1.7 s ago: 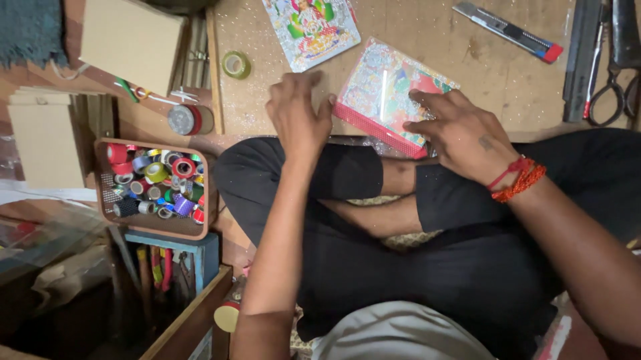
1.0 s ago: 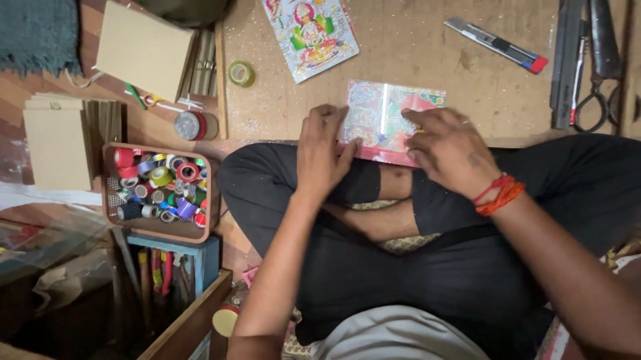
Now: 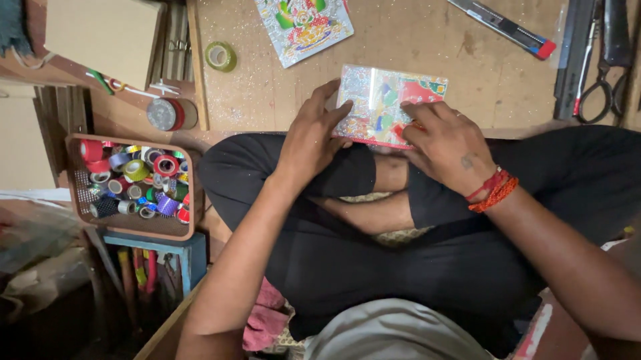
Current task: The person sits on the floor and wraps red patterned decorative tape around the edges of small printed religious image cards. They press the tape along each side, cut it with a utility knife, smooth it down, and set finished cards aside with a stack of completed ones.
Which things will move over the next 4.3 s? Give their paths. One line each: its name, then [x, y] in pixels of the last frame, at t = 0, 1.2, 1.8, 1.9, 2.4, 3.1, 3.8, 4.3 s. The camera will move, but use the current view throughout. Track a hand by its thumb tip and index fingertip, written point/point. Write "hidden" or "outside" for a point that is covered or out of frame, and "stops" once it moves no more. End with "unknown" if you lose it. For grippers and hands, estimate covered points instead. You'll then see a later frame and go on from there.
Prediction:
red religious picture card: [389, 107] [382, 113] [393, 119] [398, 118] [417, 149] [464, 209] [489, 205] [499, 203]
red polka-dot tape roll: [421, 157] [421, 157] [421, 157] [421, 157] [479, 145] [467, 158] [406, 137] [432, 159]
left hand: [346, 146]/[351, 105] [328, 148]/[343, 115] [354, 132]/[358, 98] [367, 110]/[374, 79] [360, 129]/[371, 111] [481, 170]/[444, 172] [434, 168]/[424, 147] [477, 203]/[455, 172]
right hand: [410, 153]/[407, 135] [348, 147]/[328, 84] [379, 199]/[378, 171] [390, 167]/[384, 154] [416, 161]/[428, 146] [474, 227]/[491, 221] [511, 226]/[524, 217] [512, 214]/[534, 194]

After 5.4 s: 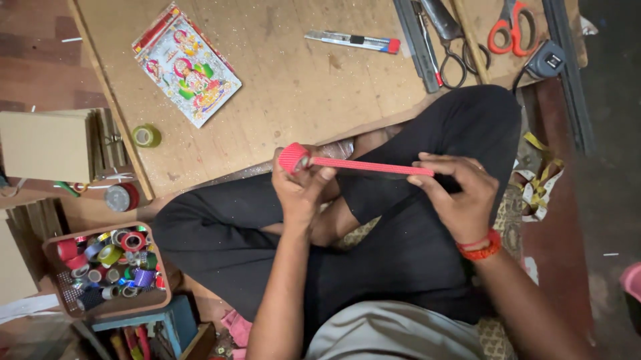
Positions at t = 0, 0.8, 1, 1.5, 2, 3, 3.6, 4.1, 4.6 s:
red religious picture card: [371, 170] [339, 195] [339, 195] [302, 142] [293, 118] [293, 110] stops
red polka-dot tape roll: [293, 158] [260, 183] [261, 186] [247, 179] [208, 185] [284, 188] [302, 193] [292, 202] [291, 193]
left hand: [333, 170]/[305, 160] [286, 192]/[275, 179] [286, 193]/[271, 181] [262, 169]/[254, 160] [212, 185]/[218, 178] [284, 207]/[267, 193] [283, 205]/[281, 194] [268, 212]/[260, 204] [276, 212]/[259, 190]
right hand: [415, 173]/[422, 165] [387, 205]/[395, 194] [392, 195]/[408, 181] [336, 181]/[362, 137] [309, 164]/[318, 147] [291, 193]/[289, 191] [304, 193]/[306, 205] [301, 202]/[306, 213] [297, 198]/[300, 199]

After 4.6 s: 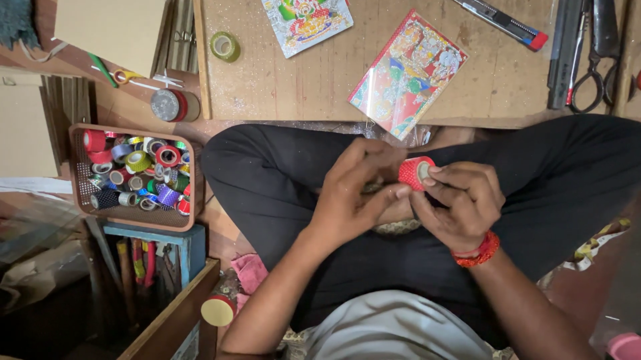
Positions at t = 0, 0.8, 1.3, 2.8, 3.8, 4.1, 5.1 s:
red religious picture card: [408, 75] [408, 75] [408, 75] [415, 80] [411, 88] [411, 86] [408, 81]
red polka-dot tape roll: [417, 173] [417, 162] [421, 149] [414, 149] hidden hidden hidden
left hand: [404, 191]/[396, 160] [349, 105]/[342, 108] [352, 92]/[347, 94] [401, 123]/[382, 77] [366, 125]/[374, 88] [367, 128]/[375, 88] [341, 121]/[366, 89]
right hand: [414, 180]/[429, 184] [411, 168]/[412, 154] [417, 159]/[412, 134] [421, 163]/[410, 139] [424, 128]/[432, 97] [416, 129]/[426, 102] [382, 131]/[393, 114]

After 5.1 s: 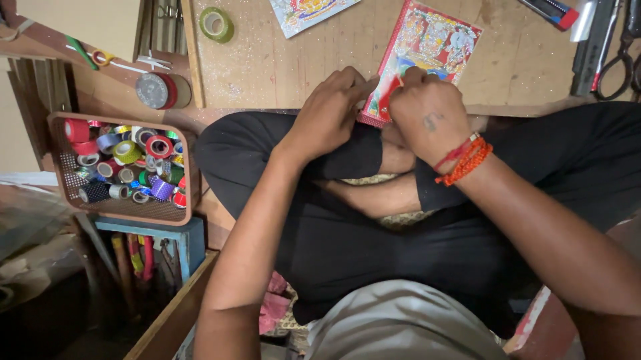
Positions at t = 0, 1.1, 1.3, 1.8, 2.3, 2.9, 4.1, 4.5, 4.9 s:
red religious picture card: [423, 66] [422, 79] [424, 79] [454, 92] [468, 195] [487, 193] [487, 173] [493, 173] [495, 170]
red polka-dot tape roll: hidden hidden [432, 148] [506, 158] [497, 162] [423, 158] [400, 155] [406, 155] [407, 152]
utility knife with blue and red end: [546, 7] [546, 7] [546, 7] [546, 7] [546, 7] [546, 7] outside [595, 269] [569, 268]
left hand: [351, 113]/[380, 78] [348, 119]/[373, 93] [349, 134]/[374, 100] [406, 154]/[409, 123] [473, 156]/[463, 157] [457, 179]/[439, 137] [476, 168]/[399, 114] [485, 168]/[407, 116] [484, 164]/[410, 112]
right hand: [396, 124]/[408, 105] [400, 175]/[404, 141] [414, 160]/[397, 148] [441, 142]/[449, 123] [512, 224]/[522, 210] [525, 218]/[523, 203] outside [559, 255]/[576, 228] [538, 231]/[560, 209]

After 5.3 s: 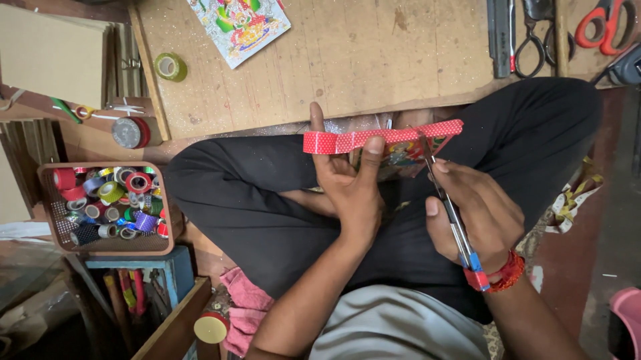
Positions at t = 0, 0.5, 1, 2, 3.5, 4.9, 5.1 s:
red religious picture card: [407, 150] [405, 150] [410, 147] [416, 153] [391, 159] [407, 188] [402, 183]
red polka-dot tape roll: [319, 143] [318, 143] [322, 145] [326, 139] [316, 129] [315, 155] [289, 160]
utility knife with blue and red end: [454, 215] [450, 214] [444, 223] [455, 275] [456, 281] stops
left hand: [378, 141]/[316, 108] [379, 141]/[316, 108] [385, 144]/[320, 110] [386, 143]/[325, 104] [365, 144]/[311, 95] [349, 169]/[305, 113] [363, 174]/[287, 112]
right hand: [433, 190]/[441, 168] [429, 188]/[436, 165] [427, 200]/[431, 176] [431, 268]/[433, 255] [432, 177]/[428, 157] [453, 217]/[495, 237] [454, 200]/[533, 194]

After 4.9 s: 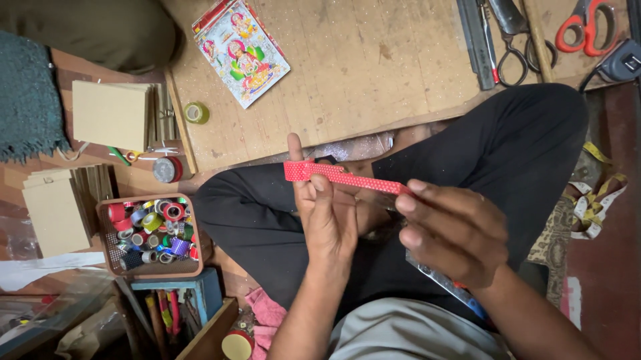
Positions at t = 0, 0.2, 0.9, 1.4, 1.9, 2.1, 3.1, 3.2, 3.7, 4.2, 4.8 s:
red religious picture card: [366, 190] [358, 186] [435, 187] [453, 197] [453, 194] [456, 187] [465, 158] [463, 155] [467, 175] [453, 169] [454, 171]
red polka-dot tape roll: [297, 171] [273, 175] [370, 166] [396, 171] [397, 170] [394, 162] [384, 154] [384, 151] [391, 159] [378, 151] [381, 151]
left hand: [318, 178]/[290, 138] [327, 181]/[272, 138] [417, 188]/[374, 130] [441, 199]/[403, 145] [441, 195]/[407, 143] [439, 187]/[403, 136] [438, 163]/[387, 119] [437, 164]/[391, 122] [439, 179]/[412, 139] [429, 172]/[387, 121] [430, 174]/[390, 121]
right hand: [402, 211]/[418, 220] [403, 196]/[441, 182] [451, 193]/[444, 179] [449, 200]/[436, 178] [452, 200]/[446, 174] [455, 196]/[471, 175] [479, 153]/[491, 142] [476, 154]/[489, 141] [477, 187]/[485, 157] [465, 174]/[488, 168] [465, 182]/[464, 159]

